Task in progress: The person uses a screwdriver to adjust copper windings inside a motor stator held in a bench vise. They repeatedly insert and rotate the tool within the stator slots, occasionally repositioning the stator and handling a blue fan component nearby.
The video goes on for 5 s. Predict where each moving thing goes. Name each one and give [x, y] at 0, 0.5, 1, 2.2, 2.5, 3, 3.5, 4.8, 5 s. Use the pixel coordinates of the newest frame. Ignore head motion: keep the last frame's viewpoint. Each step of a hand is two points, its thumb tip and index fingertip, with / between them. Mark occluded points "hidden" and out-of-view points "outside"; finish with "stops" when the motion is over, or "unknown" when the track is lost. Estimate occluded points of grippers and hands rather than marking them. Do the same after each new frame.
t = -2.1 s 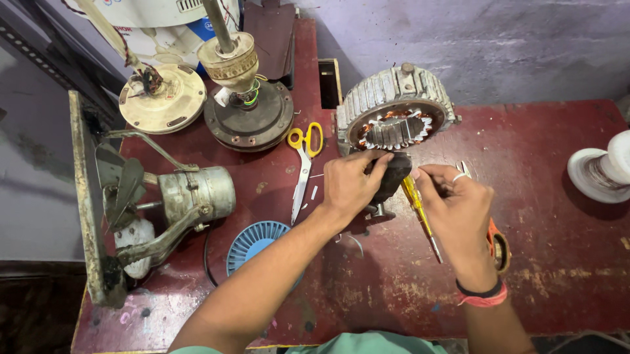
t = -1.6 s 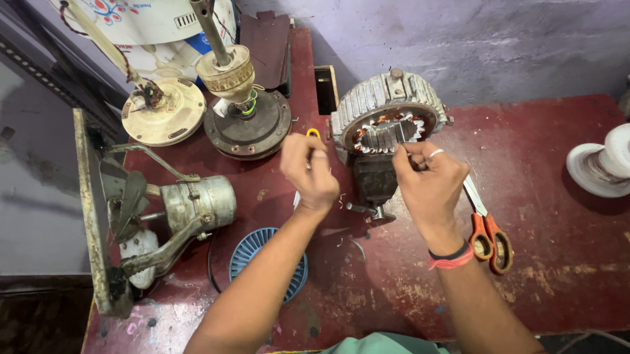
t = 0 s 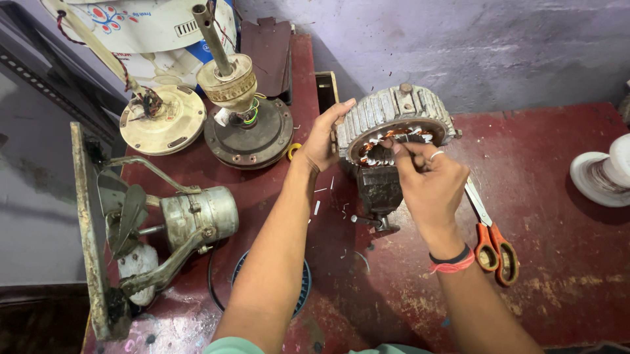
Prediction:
left hand: [348, 102]/[372, 113] [346, 106]/[371, 114] [347, 106]/[368, 114] [345, 105]/[363, 111] [344, 106]/[362, 110] [338, 124]/[359, 116] [374, 175]/[371, 140] [386, 174]/[374, 126] [386, 166]/[370, 115]
right hand: [401, 147]/[404, 146] [415, 176]/[416, 176] [408, 165]/[408, 173] [408, 162]/[406, 176] [412, 166]/[412, 177] [414, 163]/[457, 117] [392, 164]/[395, 129] [405, 182]/[406, 154] [410, 177]/[406, 149]

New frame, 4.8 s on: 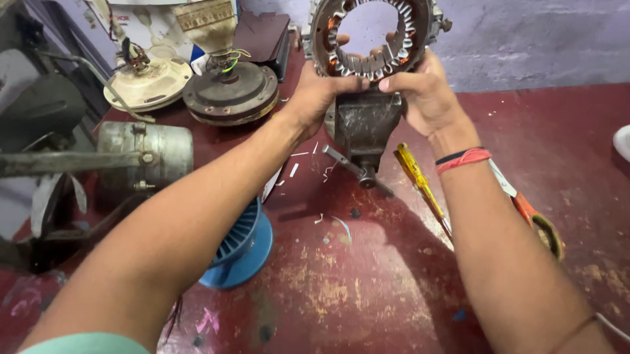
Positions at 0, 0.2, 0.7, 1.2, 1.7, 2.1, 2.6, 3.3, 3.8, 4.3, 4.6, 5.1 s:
right hand: [383, 84]/[382, 48] [387, 73]/[380, 39] [381, 74]/[381, 29] [378, 82]/[375, 44] [384, 74]/[396, 85] [392, 84]/[398, 90] [400, 52]/[412, 20] [382, 72]/[384, 32] [386, 77]/[380, 40] [393, 102]/[376, 78] [391, 98]/[381, 86] [350, 167]/[338, 163]

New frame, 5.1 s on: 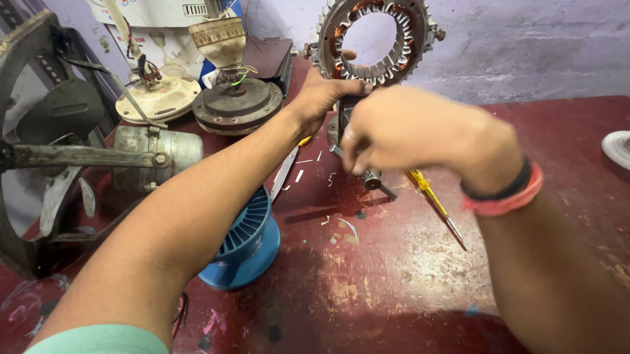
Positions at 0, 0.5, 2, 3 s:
left hand: [366, 88]/[357, 55] [366, 88]/[353, 55] [285, 45]/[289, 33] [381, 104]/[381, 93]
right hand: [361, 169]/[349, 166] [409, 96]/[377, 80] [394, 118]/[372, 95] [404, 86]/[392, 80]

